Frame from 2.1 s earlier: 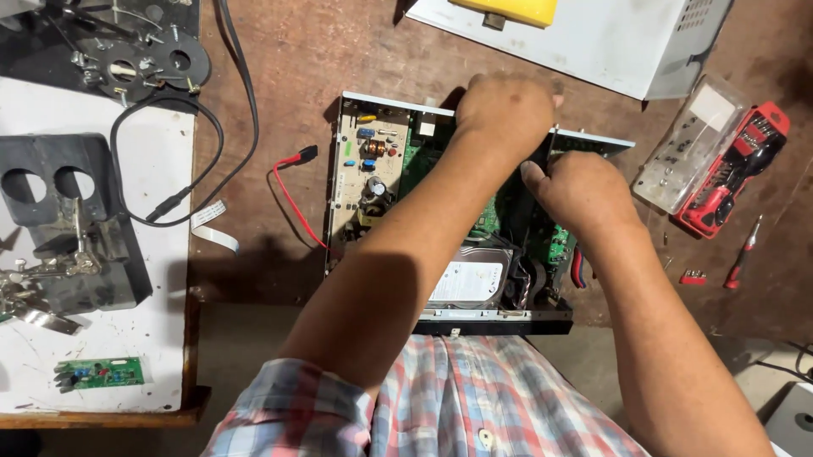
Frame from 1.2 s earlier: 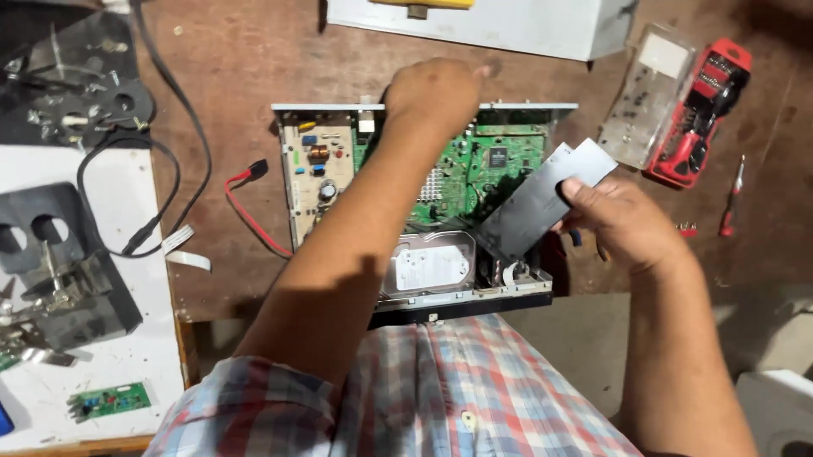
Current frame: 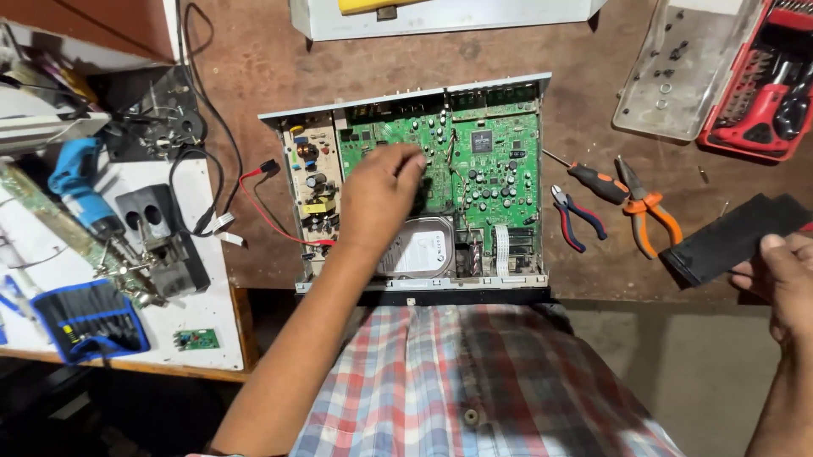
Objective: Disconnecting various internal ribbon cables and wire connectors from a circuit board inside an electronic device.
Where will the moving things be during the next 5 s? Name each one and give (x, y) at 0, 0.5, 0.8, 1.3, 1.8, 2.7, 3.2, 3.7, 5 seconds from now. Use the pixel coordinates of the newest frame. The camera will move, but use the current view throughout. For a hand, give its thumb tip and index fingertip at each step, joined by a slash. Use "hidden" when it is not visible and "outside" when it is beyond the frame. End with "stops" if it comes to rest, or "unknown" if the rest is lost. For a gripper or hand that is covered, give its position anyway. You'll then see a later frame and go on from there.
thin twisted wire with connector: (450, 171) (452, 178) (448, 183) (464, 196) (466, 210) (439, 238) (478, 197) (447, 186) (443, 180)
left hand: (422, 159)/(420, 150) (439, 157)/(446, 168) (435, 149)/(440, 157) (442, 140)/(450, 140) (447, 136)/(456, 139) (414, 235)/(418, 236) (460, 155)/(438, 113) (389, 249)/(396, 230) (405, 265)/(413, 251)
right hand: (769, 236)/(771, 249) (773, 234)/(763, 242) (707, 238)/(699, 226) (590, 222)/(581, 211) (523, 109)/(545, 74) (534, 161)/(539, 137) (487, 196)/(496, 204) (477, 191)/(483, 189) (475, 252)/(483, 233)

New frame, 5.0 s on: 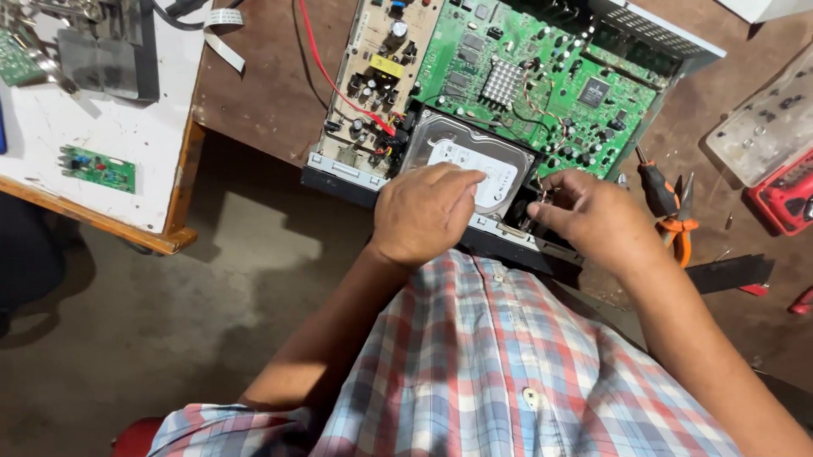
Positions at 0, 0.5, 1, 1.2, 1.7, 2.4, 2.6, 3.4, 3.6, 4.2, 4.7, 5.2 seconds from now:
white ribbon cable: (552, 214) (552, 214) (552, 214) (552, 214) (552, 214) (552, 214) (552, 214) (552, 214) (552, 214) (552, 214) (545, 218) (570, 228)
thin twisted wire with connector: (533, 121) (533, 121) (533, 121) (533, 121) (533, 121) (533, 121) (534, 113) (521, 142) (491, 156) (531, 122) stops
left hand: (469, 188)/(481, 176) (467, 202)/(481, 195) (457, 220)/(468, 218) (450, 225)/(462, 223) (447, 224)/(459, 226) (498, 142)/(501, 138) (530, 78)/(521, 79) (525, 133)/(531, 97) (482, 176)/(484, 131) (452, 178)/(459, 167) (459, 176)/(466, 164) (460, 178)/(469, 165)
right hand: (538, 206)/(544, 190) (537, 211)/(549, 195) (533, 199)/(545, 183) (536, 200)/(544, 182) (532, 203)/(543, 186) (576, 221)/(584, 197) (603, 235)/(600, 219) (633, 243)/(618, 223) (617, 237)/(600, 220) (577, 228)/(559, 217) (558, 200)/(569, 204) (583, 228)/(576, 227)

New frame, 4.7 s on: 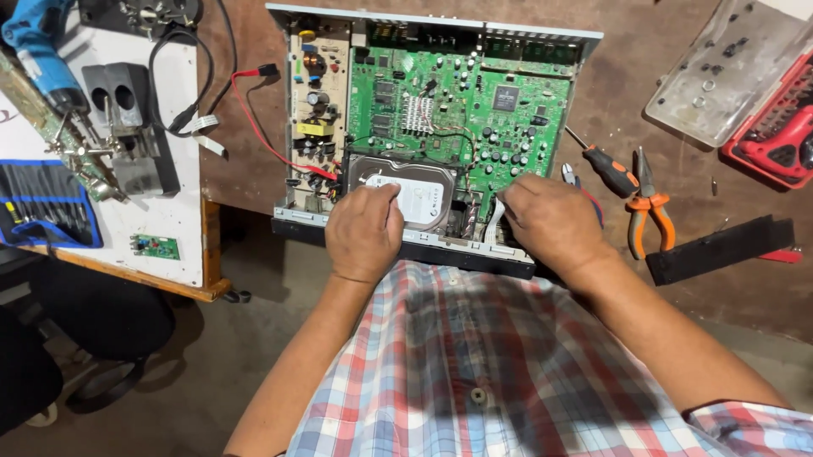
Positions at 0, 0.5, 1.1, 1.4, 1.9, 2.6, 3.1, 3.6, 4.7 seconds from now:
white ribbon cable: (494, 221) (520, 226) (502, 212) (498, 219) stops
left hand: (392, 201)/(396, 189) (392, 203)/(397, 190) (393, 203)/(399, 191) (394, 204)/(398, 192) (336, 226)/(340, 210) (302, 214)/(306, 204) (316, 218)/(311, 204) (310, 204)/(312, 204) (309, 202)/(293, 223)
right hand: (501, 202)/(513, 204) (522, 226)/(525, 224) (502, 246)/(499, 245) (523, 230)/(516, 207) (506, 228)/(506, 201) (455, 192)/(472, 167) (542, 237)/(554, 225) (496, 219)/(507, 204) (466, 186)/(486, 174)

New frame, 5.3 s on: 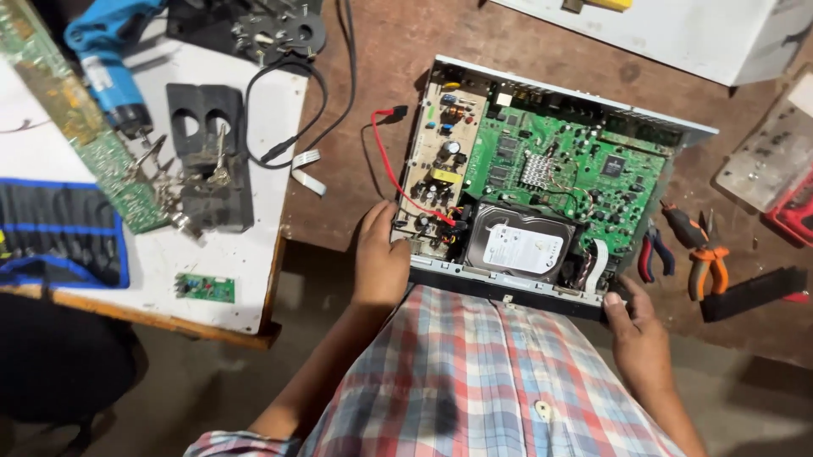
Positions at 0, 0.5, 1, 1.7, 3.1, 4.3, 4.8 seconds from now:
black plastic cover strip: (755, 292) (755, 292) (755, 292) (755, 292) (778, 282) outside outside
left hand: (395, 241)/(394, 207) (415, 264)/(403, 215) (417, 271)/(404, 220) (401, 243)/(388, 206) (389, 230)/(380, 206) (378, 224)/(369, 201) (379, 223)/(372, 202)
right hand: (612, 295)/(622, 277) (623, 298)/(623, 279) (624, 298)/(625, 278) (613, 296)/(618, 280) (776, 293)/(774, 281) outside outside

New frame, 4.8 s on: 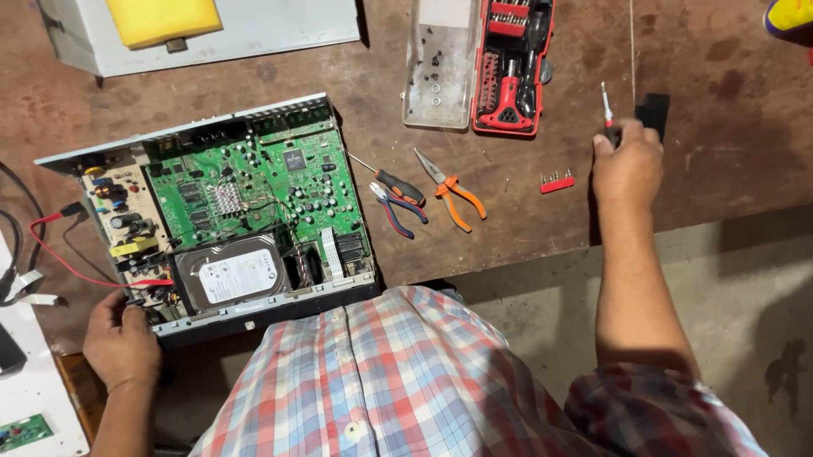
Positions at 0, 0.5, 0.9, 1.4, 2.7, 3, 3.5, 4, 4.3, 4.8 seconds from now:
slim red and black screwdriver: (610, 122) (549, 221) (478, 245) (515, 227) (309, 304) (217, 340) (129, 384) (87, 296) (113, 285) (77, 294)
left hand: (128, 309)/(121, 292) (126, 301)/(103, 284) (461, 234)/(457, 226) (467, 173)/(456, 176) (281, 269)/(293, 268) (212, 307)/(227, 307) (103, 369)/(127, 347) (43, 382)/(90, 354) (42, 375)/(79, 353) (40, 373)/(87, 346)
right hand: (597, 139)/(616, 119) (552, 193)/(542, 185) (477, 240)/(466, 234) (498, 228)/(507, 221) (322, 304)/(312, 286) (249, 344)/(242, 334) (177, 379)/(184, 375) (129, 294)/(153, 294) (148, 288)/(169, 270) (120, 279)/(143, 299)

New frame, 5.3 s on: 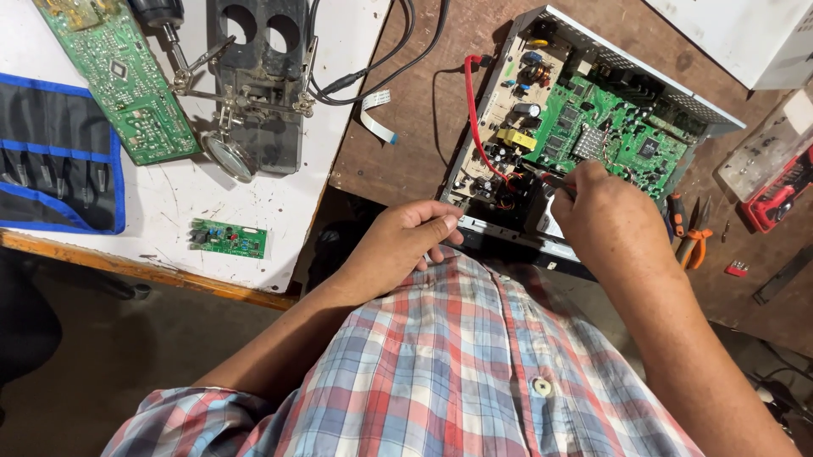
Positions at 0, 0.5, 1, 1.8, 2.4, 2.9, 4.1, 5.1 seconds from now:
slim red and black screwdriver: (554, 179) (552, 179) (541, 170) stops
right hand: (562, 195)/(582, 196) (562, 192)/(580, 195) (574, 187)/(565, 187) (537, 174)/(565, 168) (557, 191)/(559, 175) (579, 191)/(576, 183) (578, 184)/(567, 162) (574, 182)/(576, 158)

